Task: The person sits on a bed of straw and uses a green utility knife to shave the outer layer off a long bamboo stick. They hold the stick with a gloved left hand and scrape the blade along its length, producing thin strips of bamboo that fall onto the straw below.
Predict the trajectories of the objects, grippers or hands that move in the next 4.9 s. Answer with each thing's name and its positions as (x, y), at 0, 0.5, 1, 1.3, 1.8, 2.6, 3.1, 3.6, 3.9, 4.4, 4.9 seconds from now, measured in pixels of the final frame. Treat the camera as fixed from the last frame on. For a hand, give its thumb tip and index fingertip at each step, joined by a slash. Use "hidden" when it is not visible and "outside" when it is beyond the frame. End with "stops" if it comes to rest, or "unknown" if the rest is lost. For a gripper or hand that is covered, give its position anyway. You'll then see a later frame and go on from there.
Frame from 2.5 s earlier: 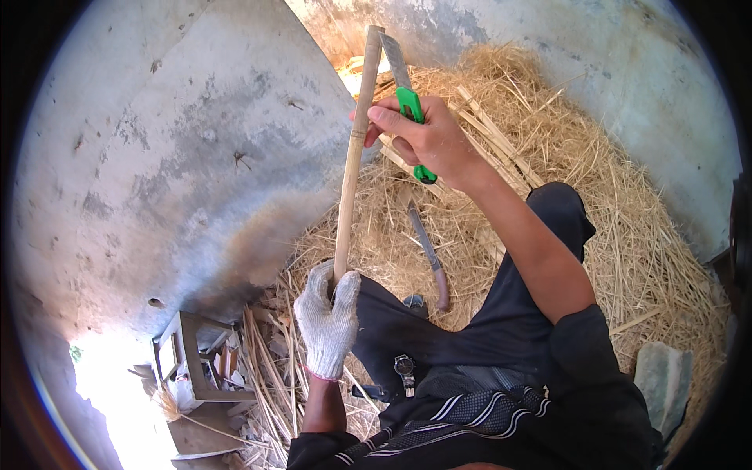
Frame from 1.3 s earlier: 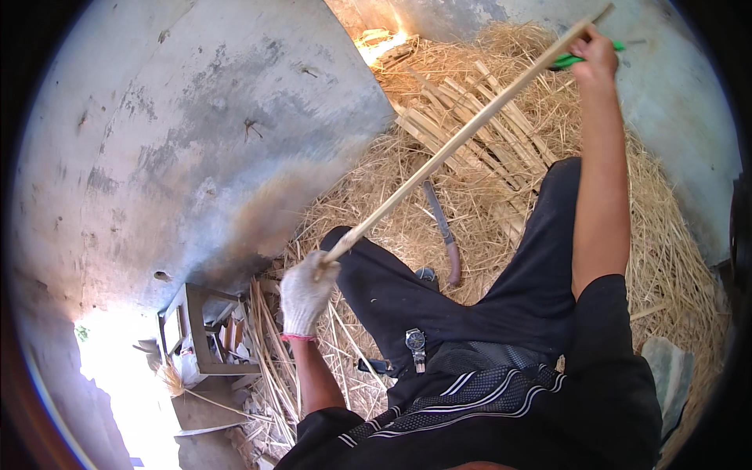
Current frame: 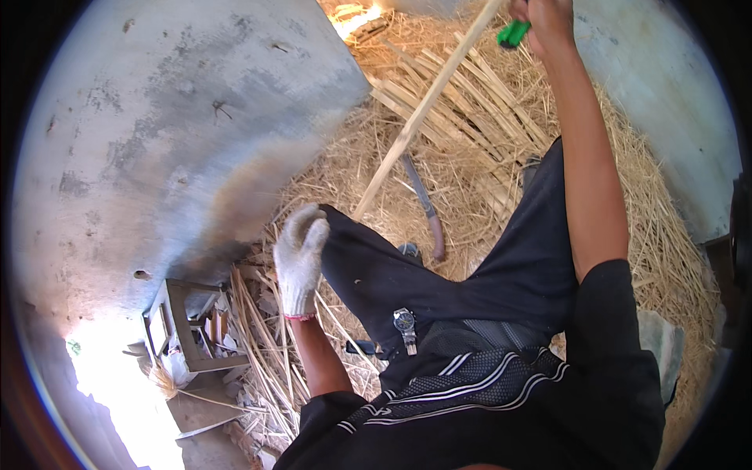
green utility knife: (513, 32) (501, 64) (494, 82) (491, 89) (477, 158) (514, 52) (447, 1) (441, 18) (440, 35) (434, 113) (427, 101)
long bamboo strip: (428, 103) hidden hidden hidden (496, 117) hidden hidden hidden hidden hidden hidden
long bamboo strip with knot: hidden hidden hidden hidden hidden (478, 26) (441, 60) (427, 64) (421, 73) (390, 77) (393, 82)
left hand: (322, 223)/(317, 213) (387, 297)/(383, 292) (394, 300)/(392, 300) (353, 260)/(356, 273) (321, 223)/(330, 215) (337, 210)/(348, 206) (443, 191)/(451, 183) (452, 182)/(464, 162) (464, 177)/(460, 177) (387, 152)/(425, 164) (381, 144)/(409, 158)

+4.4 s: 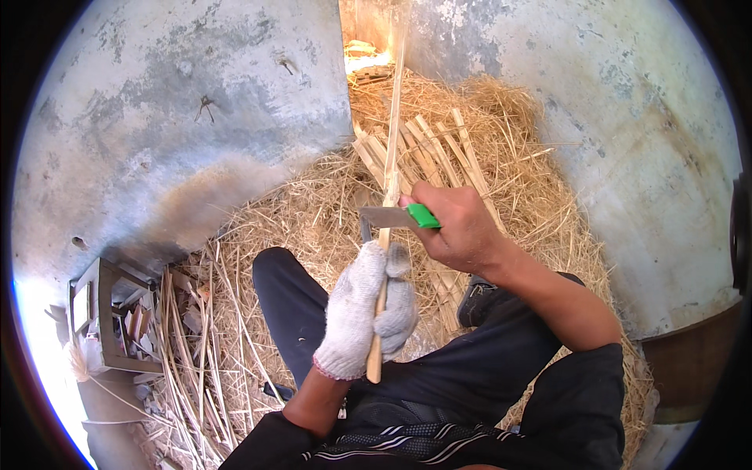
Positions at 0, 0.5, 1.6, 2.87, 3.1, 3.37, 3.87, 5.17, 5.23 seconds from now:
green utility knife: (421, 216) (413, 194) (407, 216) (413, 225) (423, 188) (435, 192) (475, 113) (411, 215) (423, 176)
long bamboo strip with knot: (392, 170) (395, 177) (382, 183) (389, 185) (398, 188) (377, 184) (380, 192) (382, 203) (383, 206)
left hand: (366, 249)/(399, 270) (362, 237)/(387, 262) (358, 253)/(382, 289) (391, 269)/(400, 289) (393, 271)/(404, 296) (367, 264)/(390, 294) (371, 281)/(391, 313) (366, 278)/(387, 312) (366, 282)/(386, 318)
right hand: (400, 210)/(418, 211) (407, 177)/(422, 185) (407, 207)/(416, 206) (404, 213)/(414, 216) (417, 164)/(430, 179) (412, 181)/(428, 188) (460, 121)/(472, 140) (407, 189)/(424, 200) (421, 163)/(436, 176)

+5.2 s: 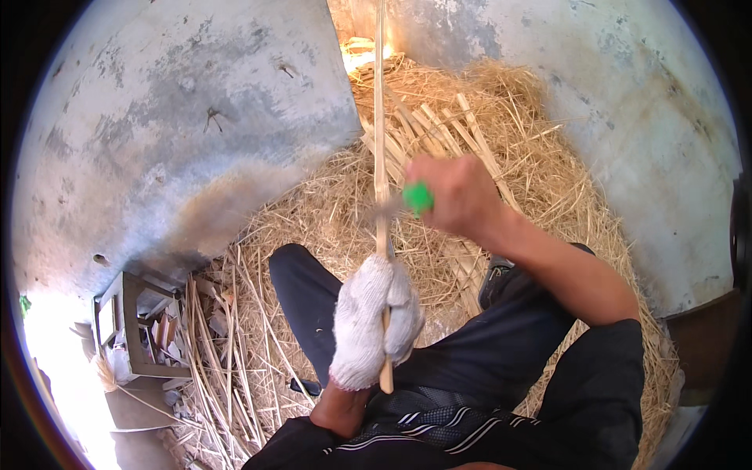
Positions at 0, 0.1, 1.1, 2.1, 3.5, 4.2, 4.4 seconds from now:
green utility knife: (415, 197) (425, 158) (505, 68) (449, 133) (441, 105) (549, 80) (560, 89)
long bamboo strip with knot: (381, 186) (381, 189) (426, 194) (406, 180) (403, 175) (476, 195) (440, 202)
left hand: (370, 260)/(393, 292) (370, 263)/(392, 298) (397, 314)/(407, 350) (387, 286)/(402, 327) (414, 327)/(404, 343) (392, 392)/(379, 403) (366, 388)/(358, 398)
right hand: (408, 172)/(427, 182) (421, 146)/(438, 158) (493, 74)/(498, 90) (439, 127)/(452, 142) (445, 104)/(454, 118) (545, 89)/(545, 100) (554, 82)/(546, 94)

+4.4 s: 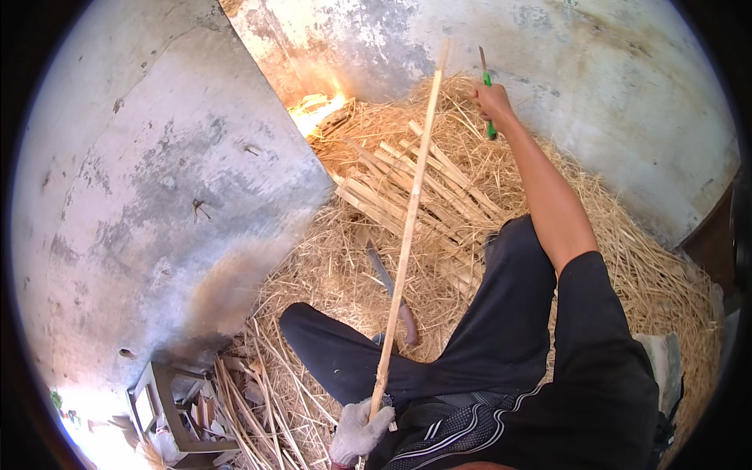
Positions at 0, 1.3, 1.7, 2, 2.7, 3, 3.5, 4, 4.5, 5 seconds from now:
green utility knife: (488, 85) (296, 269) (274, 285) (255, 235) (264, 240) (281, 162) (317, 155) (315, 142) (306, 200) (372, 102)
long bamboo strip with knot: (409, 229) (255, 263) (242, 268) (239, 274) (259, 268) (288, 264) (289, 260) (325, 264) (312, 263) (352, 266)
left hand: (390, 409)/(387, 420) (282, 343)/(316, 339) (281, 345)/(298, 343) (281, 344)/(302, 346) (297, 358)/(314, 362) (327, 371)/(338, 376) (326, 379)/(344, 384) (342, 398)/(364, 404) (332, 398)/(354, 401) (358, 411)/(370, 413)
right hand: (479, 81)/(477, 95) (307, 273)/(308, 258) (292, 276)/(289, 267) (270, 228)/(281, 222) (278, 244)/(282, 235) (303, 162)/(308, 161) (319, 163)/(326, 160) (334, 152)/(336, 147) (310, 202)/(314, 194) (374, 108)/(381, 108)

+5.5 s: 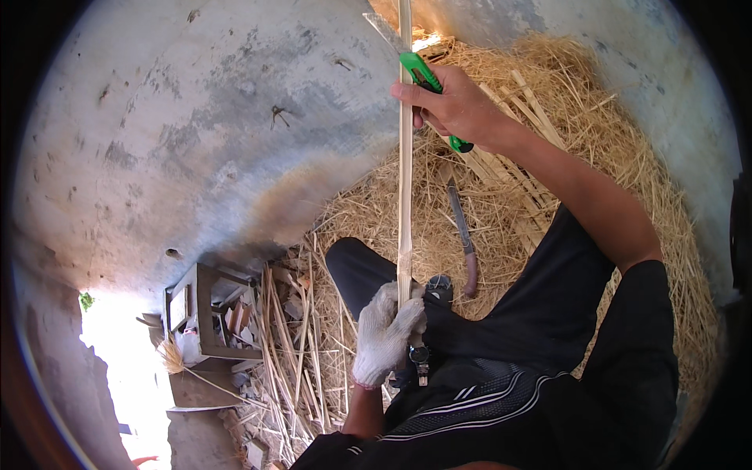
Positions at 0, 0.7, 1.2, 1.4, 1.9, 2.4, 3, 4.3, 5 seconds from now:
green utility knife: (418, 73) (388, 191) (371, 201) (373, 147) (395, 81) (380, 181) (399, 125) (446, 39) (373, 132)
long bamboo strip with knot: (405, 182) (346, 171) (327, 180) (337, 187) (369, 197) (352, 162) (349, 161) (381, 167) (357, 171)
left hand: (415, 295)/(415, 293) (345, 214)/(381, 227) (326, 237)/(352, 257) (336, 236)/(359, 256) (364, 260)/(383, 285) (347, 222)/(363, 257) (353, 230)/(372, 260) (378, 280)/(387, 321) (364, 264)/(392, 274)
right hand: (390, 89)/(408, 108) (384, 192)/(394, 178) (362, 189)/(380, 180) (367, 159)/(388, 154) (397, 94)/(411, 98) (374, 184)/(394, 171) (391, 125)/(415, 122) (436, 45)/(450, 56) (354, 158)/(380, 171)

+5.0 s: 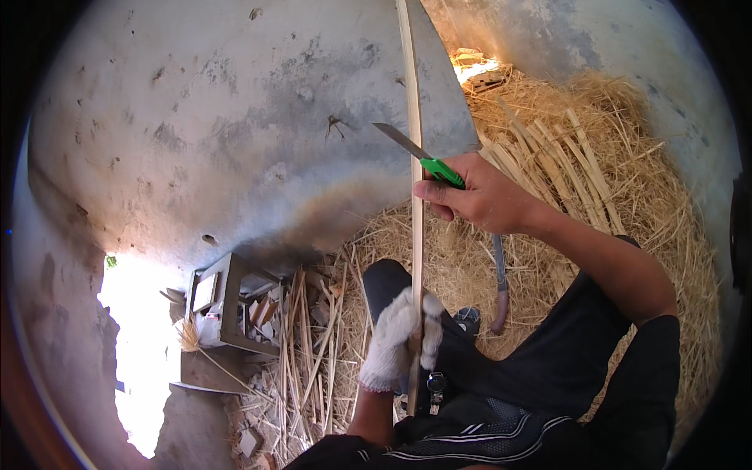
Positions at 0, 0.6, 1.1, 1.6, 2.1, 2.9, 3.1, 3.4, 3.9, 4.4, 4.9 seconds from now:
green utility knife: (438, 170) (419, 235) (413, 244) (435, 122) (426, 225) (449, 99) (496, 93) (422, 187) (500, 78) (428, 185) (449, 102)
long bamboo strip with knot: (417, 206) (393, 223) (381, 232) (400, 245) (386, 226) (434, 218) (451, 219) (393, 187) (402, 199) (398, 192) (417, 214)
left hand: (409, 296)/(433, 308) (381, 270)/(395, 304) (377, 280)/(394, 306) (392, 295)/(410, 325) (386, 263)/(405, 280) (418, 291)/(435, 321) (429, 282)/(444, 318) (385, 239)/(405, 272) (390, 264)/(408, 303) (391, 251)/(412, 291) (417, 277)/(430, 315)
right hand: (417, 194)/(440, 209) (417, 221)/(432, 213) (406, 234)/(425, 225) (441, 130)/(457, 138) (413, 214)/(429, 210) (445, 109)/(456, 122) (485, 96)/(496, 112) (419, 162)/(435, 165) (483, 78)/(496, 92) (424, 175)/(444, 175) (453, 110)/(465, 127)

